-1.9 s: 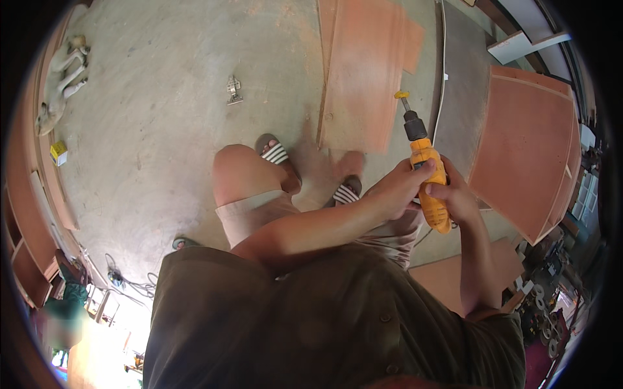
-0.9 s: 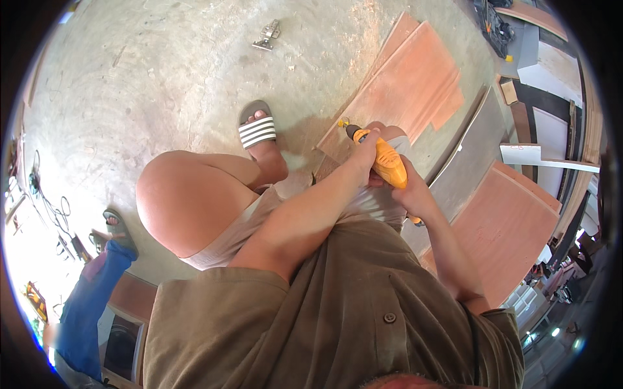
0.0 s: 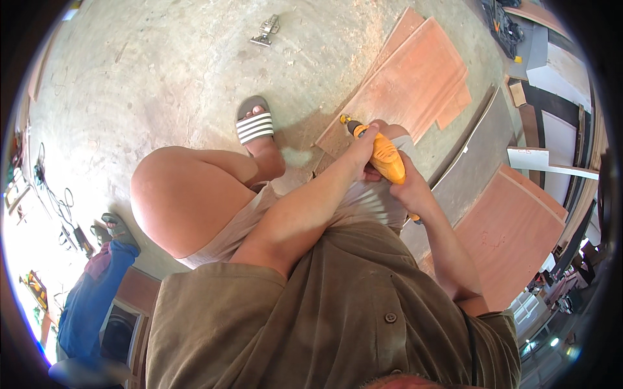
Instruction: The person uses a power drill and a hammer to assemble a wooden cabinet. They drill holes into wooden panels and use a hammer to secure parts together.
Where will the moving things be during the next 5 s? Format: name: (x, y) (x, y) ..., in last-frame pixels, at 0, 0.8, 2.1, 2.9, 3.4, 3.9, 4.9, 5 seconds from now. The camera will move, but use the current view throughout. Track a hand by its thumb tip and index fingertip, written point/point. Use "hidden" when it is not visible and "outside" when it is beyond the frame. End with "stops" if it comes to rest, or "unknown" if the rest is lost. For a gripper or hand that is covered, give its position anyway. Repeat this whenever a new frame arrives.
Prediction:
yellow power drill: (382, 153) (373, 141) (370, 137) (367, 137) (368, 135) (371, 130) (376, 136) (378, 137)
left hand: (375, 123)/(386, 148) (393, 156)/(390, 146) (396, 160)/(391, 145) (389, 164)/(388, 146) (391, 160)/(390, 143) (396, 149)/(391, 135) (398, 150)/(393, 139) (405, 154)/(399, 143)
right hand: (394, 186)/(396, 151) (384, 180)/(391, 151) (384, 179)/(394, 148) (381, 179)/(392, 151) (383, 178)/(394, 149) (391, 172)/(395, 140) (393, 172)/(394, 139) (398, 179)/(401, 146)

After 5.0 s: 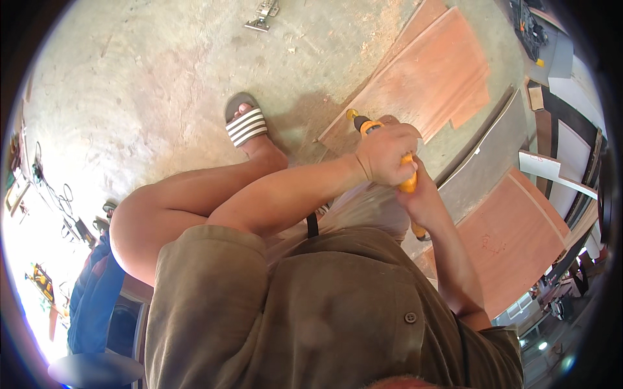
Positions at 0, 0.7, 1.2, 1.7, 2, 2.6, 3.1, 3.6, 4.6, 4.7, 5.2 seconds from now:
yellow power drill: (386, 145) (450, 185) (453, 169) (442, 105) (433, 99) (427, 94) stops
metal cabinet hinge: (262, 16) (262, 16) (262, 16) (262, 16) (262, 16) (262, 16) (322, 79) (356, 114) (350, 115) stops
left hand: (415, 170)/(409, 157) (456, 258)/(462, 244) (448, 248)/(461, 237) (267, 20)/(272, 13) (249, 23)/(257, 19) (238, 15)/(244, 9) (310, 77)/(307, 78) (333, 115)/(339, 109) (341, 120)/(328, 103) stops
right hand: (404, 193)/(410, 155) (449, 205)/(447, 185) (455, 180)/(446, 166) (435, 110)/(449, 102) (426, 102)/(441, 98) (418, 98)/(442, 95) (417, 97)/(439, 94) (416, 96)/(437, 93) (423, 97)/(445, 96) stops

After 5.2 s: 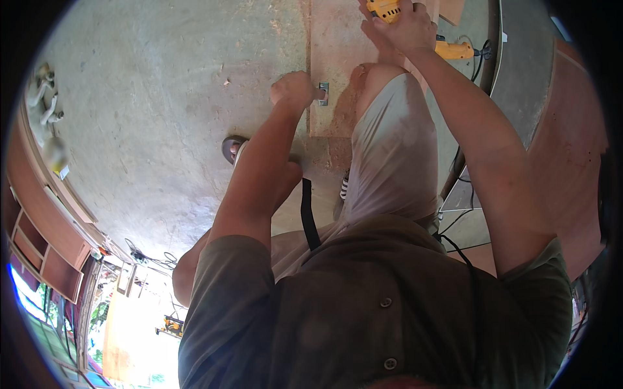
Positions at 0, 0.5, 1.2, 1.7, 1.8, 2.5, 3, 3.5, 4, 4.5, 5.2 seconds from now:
yellow power drill: (385, 9) (384, 9) (383, 5) (404, 40) (404, 39) (407, 41) (383, 3) (409, 45) (487, 277) (488, 360) (538, 284)
metal cabinet hinge: (320, 93) (320, 94) (321, 90) (319, 87) (318, 87) (305, 81) (296, 71) (193, 54) stops
left hand: (322, 98)/(304, 90) (324, 98)/(304, 90) (322, 93)/(301, 82) (325, 90)/(302, 82) (325, 90)/(302, 82) (324, 51)/(309, 63) (299, 76)/(292, 71) (189, 75)/(168, 60) (226, 276)/(232, 278) (142, 267)/(157, 258) (63, 242)/(80, 231)
right hand: (375, 19)/outside (375, 18)/outside (372, 12)/outside (379, 11)/outside (379, 11)/outside (377, 12)/outside (380, 25)/outside (405, 73)/(432, 39) (460, 294)/(504, 270) (462, 371)/(507, 350) (507, 315)/(550, 275)

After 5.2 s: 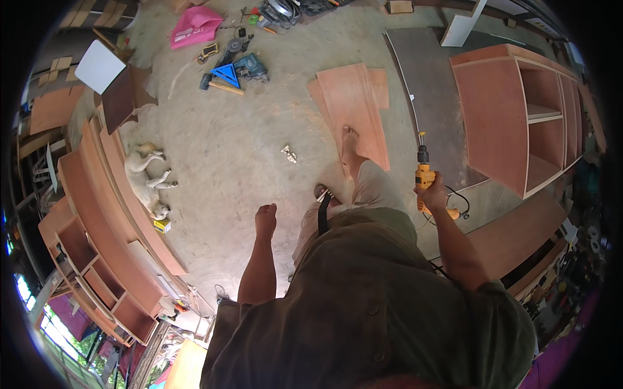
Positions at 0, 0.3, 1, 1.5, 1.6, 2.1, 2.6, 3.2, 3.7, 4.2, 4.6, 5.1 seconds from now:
yellow power drill: (424, 178) (411, 164) (395, 154) (371, 124) (366, 121) (334, 104) (336, 107) (333, 107) stops
left hand: (273, 203)/(272, 207) (293, 151)/(285, 150) (322, 89)/(322, 77) (320, 93)/(317, 81) (323, 94)/(313, 84) (332, 97)/(340, 100) (336, 98)/(338, 110) (332, 99)/(337, 105) (333, 98)/(336, 106) (333, 98)/(336, 105) (332, 99)/(336, 105) (328, 95)/(334, 103)
right hand: (418, 192)/(434, 174) (405, 176)/(420, 159) (384, 162)/(402, 149) (366, 134)/(375, 118) (361, 128)/(369, 117) (331, 107)/(344, 101) (341, 115)/(343, 101) (336, 116)/(341, 103) (336, 114)/(340, 102) (339, 117)/(341, 103) (332, 110)/(339, 100) (333, 114)/(339, 102)

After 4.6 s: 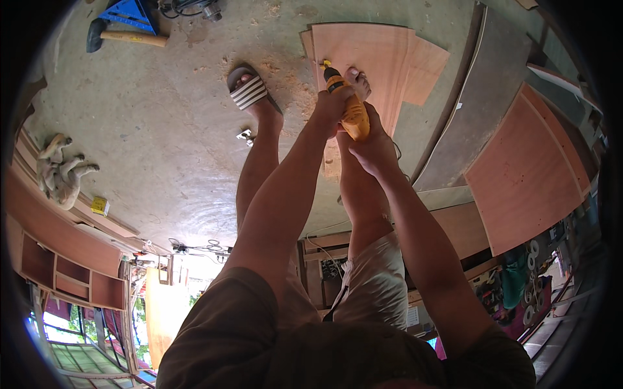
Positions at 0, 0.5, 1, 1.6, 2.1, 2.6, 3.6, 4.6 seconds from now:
yellow power drill: (349, 109) (347, 101) (334, 94) (330, 94) (323, 92) (323, 93) (339, 102) (341, 99)
left hand: (352, 88)/(351, 95) (348, 80)/(349, 89) (347, 103)/(325, 88) (320, 98)/(306, 83) (303, 88)/(300, 77) (297, 83)/(304, 80) (354, 113)/(340, 102) (357, 109)/(340, 101)
right hand: (350, 130)/(365, 103) (349, 137)/(363, 102) (330, 133)/(354, 105) (323, 134)/(339, 104) (317, 124)/(328, 99) (316, 130)/(330, 100) (346, 145)/(359, 108) (344, 142)/(362, 106)

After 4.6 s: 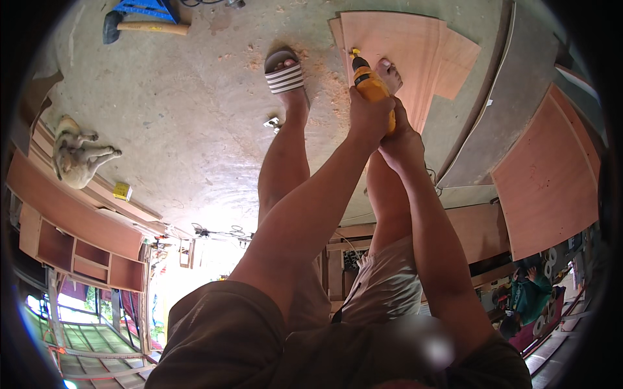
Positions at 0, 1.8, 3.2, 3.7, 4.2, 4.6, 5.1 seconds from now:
yellow power drill: (372, 89) (373, 87) (367, 80) stops
left hand: (389, 100)/(371, 91) (389, 99)/(371, 88) (383, 92)/(354, 77) (390, 87)/(356, 75) (389, 92)/(356, 77) stops
right hand: (375, 133)/(394, 97) (379, 130)/(392, 95) (368, 120)/(388, 91) (373, 115)/(392, 87) (374, 119)/(392, 91) stops

